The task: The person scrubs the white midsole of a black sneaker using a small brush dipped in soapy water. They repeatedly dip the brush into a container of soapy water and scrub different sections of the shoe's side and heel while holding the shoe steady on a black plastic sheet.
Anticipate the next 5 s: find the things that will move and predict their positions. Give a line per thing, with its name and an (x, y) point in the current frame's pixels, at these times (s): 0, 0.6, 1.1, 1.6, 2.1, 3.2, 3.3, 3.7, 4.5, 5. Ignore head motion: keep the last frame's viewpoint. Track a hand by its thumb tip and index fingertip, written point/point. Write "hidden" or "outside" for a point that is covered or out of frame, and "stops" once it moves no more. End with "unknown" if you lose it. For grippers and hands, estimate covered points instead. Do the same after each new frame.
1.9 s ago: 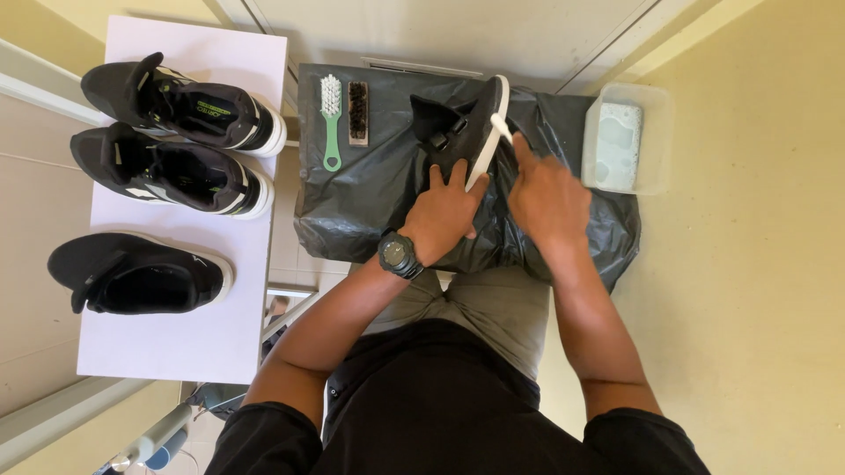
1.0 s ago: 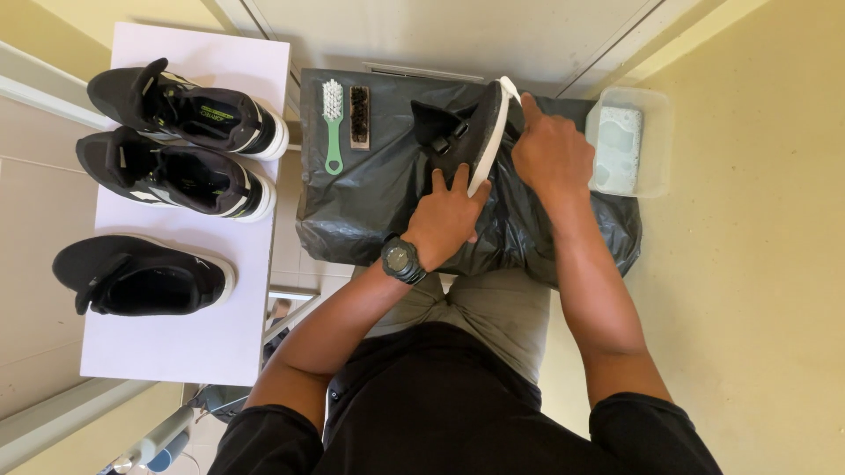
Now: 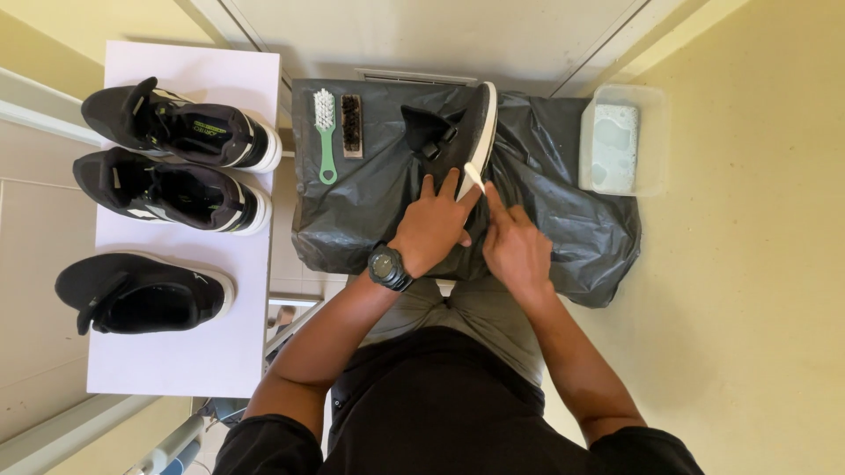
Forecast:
white and yellow toothbrush: (479, 183) (506, 108) (501, 85) (475, 192) (489, 163) (490, 147) (492, 141) (469, 213) (481, 162) (469, 202)
left hand: (466, 240)/(475, 186) (466, 243)/(477, 191) (468, 243)/(477, 190) (469, 235)/(471, 202) (462, 233)/(468, 204) (461, 224)/(463, 205) stops
right hand: (496, 223)/(488, 187) (522, 139)/(517, 108) (518, 110)/(506, 92) (498, 230)/(484, 195) (509, 194)/(499, 165) (513, 179)/(500, 149) (512, 174)/(501, 143) (492, 239)/(475, 223) (496, 193)/(487, 163) (490, 232)/(476, 205)

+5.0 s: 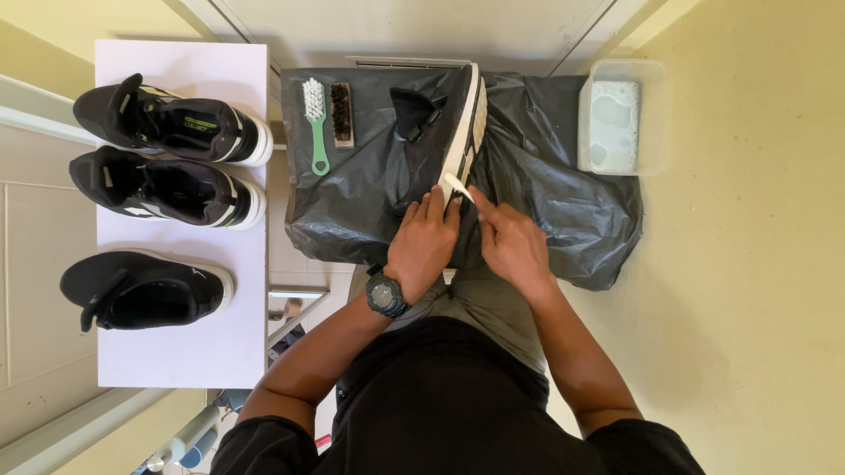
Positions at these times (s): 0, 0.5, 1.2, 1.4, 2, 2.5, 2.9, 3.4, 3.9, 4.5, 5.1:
white and yellow toothbrush: (463, 190) (473, 130) (471, 141) (480, 99) (484, 66) (458, 177) (469, 151) (484, 70) (476, 108) (462, 176) (463, 157)
right hand: (486, 220)/(471, 193) (500, 163)/(483, 129) (496, 170)/(481, 140) (503, 129)/(490, 100) (515, 92)/(498, 85) (485, 210)/(468, 179) (499, 182)/(481, 151) (508, 97)/(496, 71) (501, 139)/(488, 110) (489, 204)/(471, 182) (488, 185)/(473, 158)

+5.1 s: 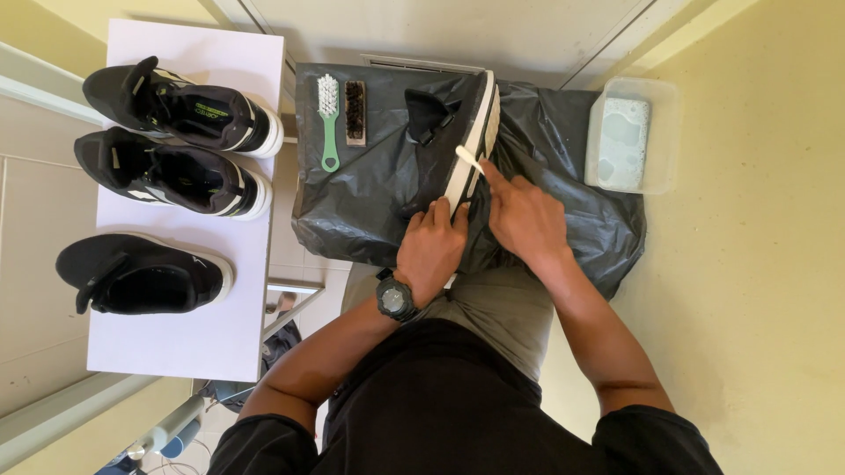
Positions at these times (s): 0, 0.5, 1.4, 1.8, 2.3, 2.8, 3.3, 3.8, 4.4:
white and yellow toothbrush: (474, 164) (476, 178) (470, 190) (494, 118) (500, 69) (485, 133) (468, 207) (459, 224) (466, 205)
left hand: (461, 217)/(466, 204) (460, 221)/(465, 205) (461, 222)/(465, 207) (460, 220)/(466, 205) (461, 213)/(460, 207) (456, 222)/(466, 205) (483, 160)/(493, 130) (479, 140)/(472, 154) (495, 131)/(486, 140)
right hand: (497, 192)/(483, 165) (500, 207)/(485, 180) (494, 215)/(479, 198) (514, 147)/(502, 119) (523, 92)/(511, 90) (509, 160)/(497, 137) (493, 234)/(477, 208) (493, 244)/(471, 218) (498, 229)/(477, 198)

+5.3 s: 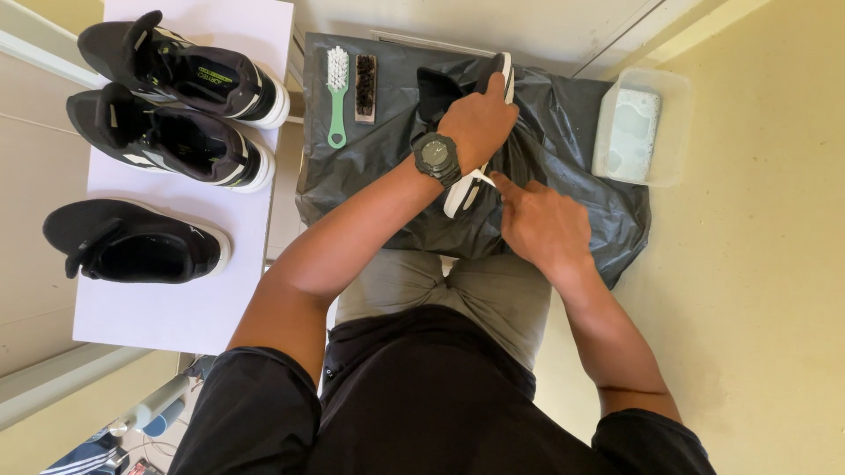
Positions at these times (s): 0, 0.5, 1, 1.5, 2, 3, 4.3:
white and yellow toothbrush: (487, 181) (462, 215) (474, 193) (471, 197) (465, 207) (460, 220) (478, 188)
left hand: (504, 115)/(494, 125) (503, 115)/(492, 123) (506, 110)/(498, 102) (498, 117)/(490, 127) (498, 116)/(490, 127) (496, 116)/(491, 127) (503, 108)/(495, 109)
right hand: (512, 199)/(497, 173) (496, 236)/(473, 210) (506, 213)/(486, 188) (502, 219)/(483, 191) (497, 227)/(478, 201) (492, 237)/(471, 212) (506, 209)/(489, 183)

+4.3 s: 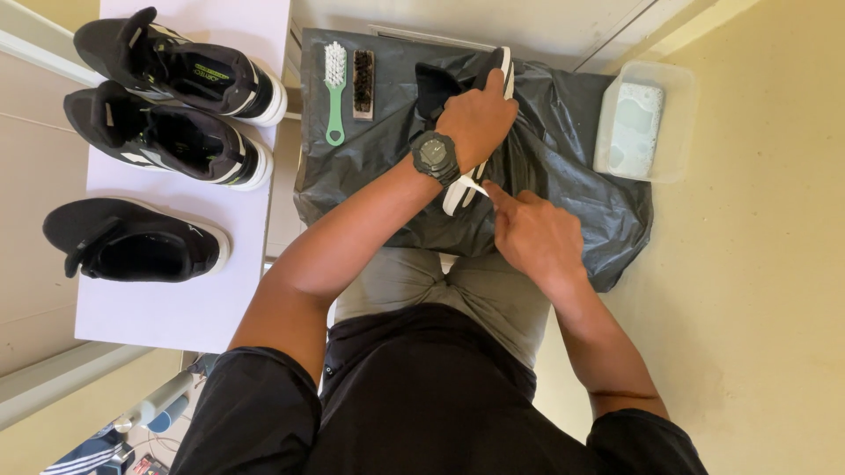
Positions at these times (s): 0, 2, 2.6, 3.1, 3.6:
black sneaker with white midsole: (469, 124) (487, 97) (408, 166) (407, 173) (411, 175)
white and yellow toothbrush: (478, 187) hidden hidden (622, 406) (655, 134)
left hand: (504, 106)/(495, 106) (503, 108)/(529, 55) (466, 187)/(495, 172) (480, 212)/(490, 175) (448, 213)/(456, 154)

